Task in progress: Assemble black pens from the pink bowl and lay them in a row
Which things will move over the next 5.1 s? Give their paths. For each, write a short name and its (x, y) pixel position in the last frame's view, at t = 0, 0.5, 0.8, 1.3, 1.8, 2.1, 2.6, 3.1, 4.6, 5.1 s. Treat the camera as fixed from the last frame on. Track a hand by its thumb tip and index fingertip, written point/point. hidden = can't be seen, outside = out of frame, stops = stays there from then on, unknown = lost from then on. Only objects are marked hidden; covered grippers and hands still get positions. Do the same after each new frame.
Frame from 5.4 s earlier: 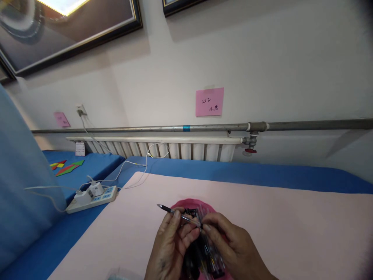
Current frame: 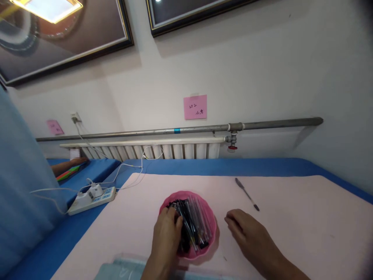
clear pen barrel: hidden hidden hidden hidden (200, 205) (199, 204) (207, 197) (209, 196) (209, 231) (201, 222)
left hand: (177, 215)/(179, 217) (178, 221)/(177, 219) (179, 228)/(177, 222) (173, 226)/(173, 231) (180, 216)/(179, 220) (188, 215)/(183, 216) (183, 217)/(182, 213) (186, 221)/(183, 218) (172, 195)/(169, 201) (200, 213)/(202, 216)
right hand: (228, 218)/(227, 224) (222, 220)/(221, 228) (208, 217)/(206, 223) (207, 213)/(204, 217) (208, 210)/(205, 214) (209, 210)/(205, 212) (211, 203)/(209, 208) (212, 204)/(212, 208) (203, 233)/(199, 236) (204, 221)/(205, 226)

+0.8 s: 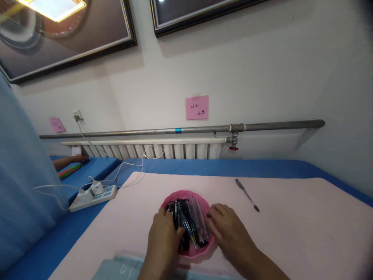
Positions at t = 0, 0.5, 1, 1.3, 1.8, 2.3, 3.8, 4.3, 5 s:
clear pen barrel: hidden hidden (200, 204) (200, 203) (207, 197) (209, 196) (209, 230) (201, 221) (181, 227)
left hand: (179, 227)/(177, 220) (173, 224)/(173, 229) (180, 215)/(179, 218) (189, 214)/(183, 214) (183, 216)/(183, 212) (186, 219)/(183, 217) (172, 194)/(170, 199) (201, 212)/(202, 215) (177, 200)/(179, 200)
right hand: (208, 216)/(206, 222) (207, 212)/(204, 216) (209, 210)/(205, 213) (209, 210)/(206, 212) (212, 203)/(210, 208) (213, 203)/(212, 207) (203, 232)/(199, 235) (205, 220)/(205, 225) (196, 244)/(200, 250)

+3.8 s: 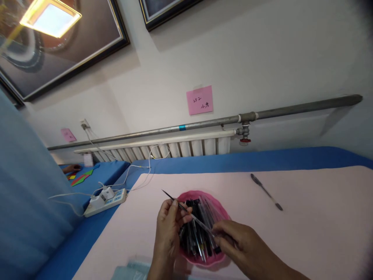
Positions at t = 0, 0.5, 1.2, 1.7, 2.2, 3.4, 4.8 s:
clear pen barrel: (224, 236) (214, 227) (193, 233) (194, 233) (194, 229) (219, 243) (217, 244)
black ink refill: (188, 212) (186, 210) (184, 207) (188, 207) (192, 207) (223, 222) (222, 226)
black pen grip: hidden hidden hidden hidden hidden (231, 200) (226, 208)
left hand: (180, 197)/(178, 203) (213, 217)/(215, 220) (185, 203)/(188, 203) (190, 205)/(193, 206) (195, 210)/(198, 212) (223, 237)/(223, 249) (223, 237)/(223, 253)
right hand: (218, 238)/(213, 241) (218, 225)/(219, 231) (211, 252)/(216, 258) (211, 254)/(215, 259) (229, 265)/(212, 268) (234, 198)/(231, 193) (228, 207)/(225, 198)

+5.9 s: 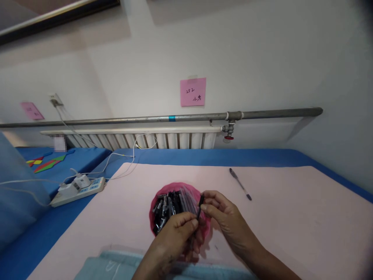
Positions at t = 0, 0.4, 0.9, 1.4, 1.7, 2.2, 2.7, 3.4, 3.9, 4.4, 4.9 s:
clear pen barrel: (195, 229) (194, 230) (196, 230) (163, 210) (150, 204) (142, 199) (146, 197) (147, 198) (147, 197) (149, 198) (148, 200)
black pen grip: (201, 201) (200, 203) (201, 204) (163, 183) (146, 178) (135, 178) (141, 178) (143, 178) stops
left hand: (201, 218)/(201, 228) (202, 216)/(201, 231) (203, 216)/(202, 229) (168, 196)/(171, 198) (152, 190)/(156, 191) (143, 187)/(146, 187) (147, 187)/(151, 188) (149, 188)/(153, 189) stops
right hand: (202, 205)/(202, 196) (199, 207)/(198, 203) (201, 198)/(201, 210) (209, 195)/(205, 196) (186, 194)/(184, 197) (185, 210)/(177, 218) (173, 242)/(167, 245) (176, 237)/(172, 247) (188, 211)/(189, 222) (186, 221)/(176, 228) (188, 218)/(180, 226)

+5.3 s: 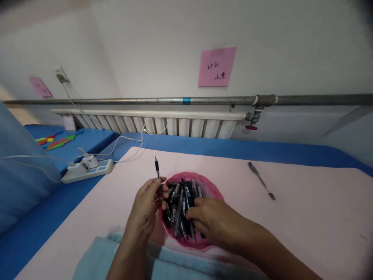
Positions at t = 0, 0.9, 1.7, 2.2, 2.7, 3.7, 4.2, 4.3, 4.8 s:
clear pen barrel: (160, 188) (161, 187) (160, 186) (166, 188) (197, 208) (197, 207) (197, 203) (198, 203) (202, 205)
black pen grip: (157, 166) (158, 165) (158, 165) (164, 168) (207, 188) (206, 188) (205, 187) (205, 187) (208, 190)
silver pen tip cone: hidden hidden hidden hidden (217, 170) (214, 174) (208, 179) (209, 179) (206, 176)
left hand: (163, 178)/(166, 179) (164, 178)/(167, 179) (163, 178)/(167, 179) (169, 180)/(173, 183) (201, 198)/(205, 213) (200, 197)/(202, 212) (205, 194)/(202, 203) (204, 194)/(202, 203) (206, 197)/(205, 207)

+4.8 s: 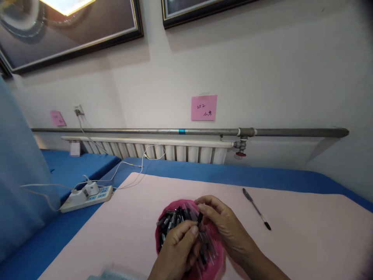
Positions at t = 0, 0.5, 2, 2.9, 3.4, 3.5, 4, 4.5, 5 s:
clear pen barrel: (195, 233) (186, 224) (193, 230) (195, 231) (192, 232) (191, 236) (148, 207) (155, 207) (158, 208)
black pen grip: (200, 218) (191, 208) (199, 215) (200, 217) (198, 217) (197, 219) (135, 190) (144, 191) (148, 191)
silver pen tip cone: (196, 203) (194, 200) hidden hidden hidden hidden (131, 186) (140, 186) (144, 187)
left hand: (198, 224)/(199, 237) (191, 216)/(194, 229) (197, 219)/(200, 231) (197, 221)/(200, 233) (198, 225)/(200, 241) (198, 229)/(199, 242) (146, 199)/(147, 195) (157, 203)/(156, 197) (159, 203)/(159, 199)
right hand: (198, 204)/(197, 204) (200, 201)/(191, 195) (199, 202)/(196, 201) (199, 204)/(198, 204) (198, 204)/(202, 214) (198, 203)/(198, 211) (199, 244)/(192, 254) (190, 258)/(188, 267) (193, 260)/(190, 264)

